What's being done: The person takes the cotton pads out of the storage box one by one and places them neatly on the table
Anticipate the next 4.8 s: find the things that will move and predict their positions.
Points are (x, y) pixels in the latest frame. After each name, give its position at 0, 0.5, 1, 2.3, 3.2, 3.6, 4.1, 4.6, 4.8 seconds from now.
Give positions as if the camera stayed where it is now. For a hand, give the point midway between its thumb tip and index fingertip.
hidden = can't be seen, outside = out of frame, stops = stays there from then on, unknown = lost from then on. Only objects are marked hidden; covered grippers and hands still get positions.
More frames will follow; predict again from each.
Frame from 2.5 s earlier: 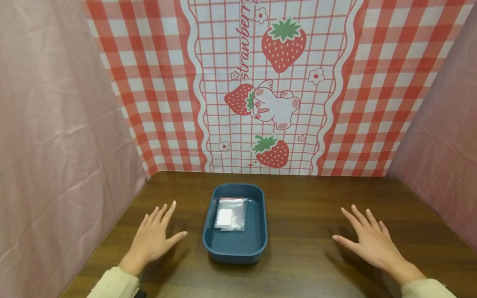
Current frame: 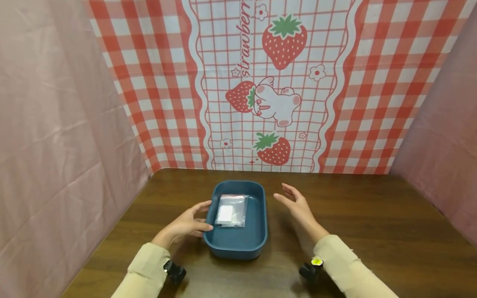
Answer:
cotton pad in clear zip bag: (231, 210) (231, 210) (231, 210) (228, 211) (228, 206) (230, 200) (238, 197) (253, 195) (261, 195)
right hand: (283, 189) (270, 180) (255, 175) (230, 210) (230, 208) (231, 203) (240, 198) (255, 196) (263, 196)

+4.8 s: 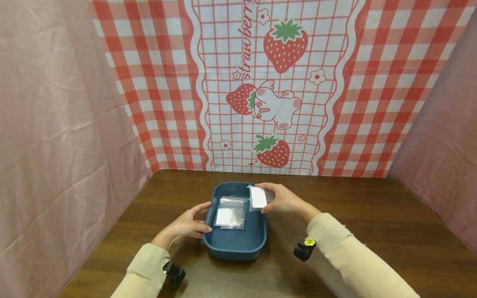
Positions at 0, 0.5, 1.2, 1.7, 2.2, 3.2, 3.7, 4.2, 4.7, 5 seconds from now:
cotton pad in clear zip bag: (261, 197) (274, 201) (282, 214) (280, 217) (280, 217) (283, 214) stops
right hand: (262, 198) (275, 201) (285, 215) (284, 219) (283, 215) (271, 196) (260, 189) (248, 185) (235, 187) (229, 192)

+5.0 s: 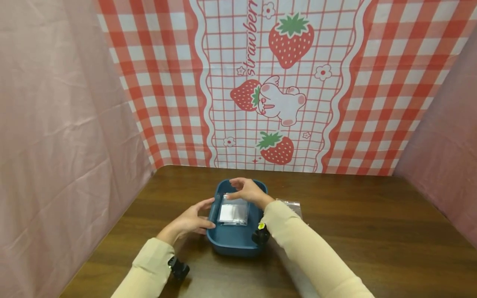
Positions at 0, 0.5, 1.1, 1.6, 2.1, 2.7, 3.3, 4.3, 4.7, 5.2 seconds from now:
cotton pad in clear zip bag: (234, 211) (234, 211) (231, 210) (230, 205) (232, 197) (244, 194) (263, 198) (309, 217) (319, 220) (321, 220)
right hand: (232, 189) (231, 204) (232, 211) (232, 206) (234, 198) (246, 193) (265, 199) (309, 217) (319, 221) (321, 221)

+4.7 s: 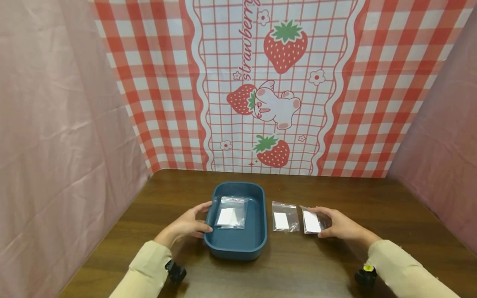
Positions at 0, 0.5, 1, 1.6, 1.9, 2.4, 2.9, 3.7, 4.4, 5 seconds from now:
right hand: (315, 222) (317, 222) (317, 225) (312, 214) (307, 210) (291, 207) (272, 200) (249, 185) (229, 179) (227, 206)

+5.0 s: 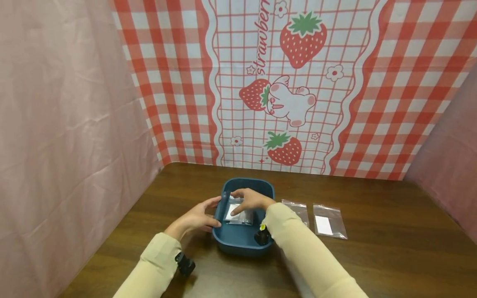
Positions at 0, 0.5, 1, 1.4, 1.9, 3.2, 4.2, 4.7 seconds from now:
cotton pad in clear zip bag: (238, 210) (237, 209) (238, 201) (243, 197) (252, 211) (314, 234) (361, 229) (369, 228)
right hand: (236, 203) (238, 210) (239, 200) (242, 198) (251, 210) (310, 234) (357, 230) (366, 229)

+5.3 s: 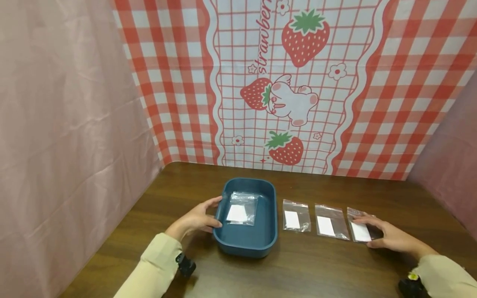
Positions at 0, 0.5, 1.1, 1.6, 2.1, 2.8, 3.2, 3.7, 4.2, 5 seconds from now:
right hand: (362, 230) (361, 226) (356, 218) (343, 215) (328, 213) (304, 212) (293, 207) (279, 194) (264, 183) (245, 176)

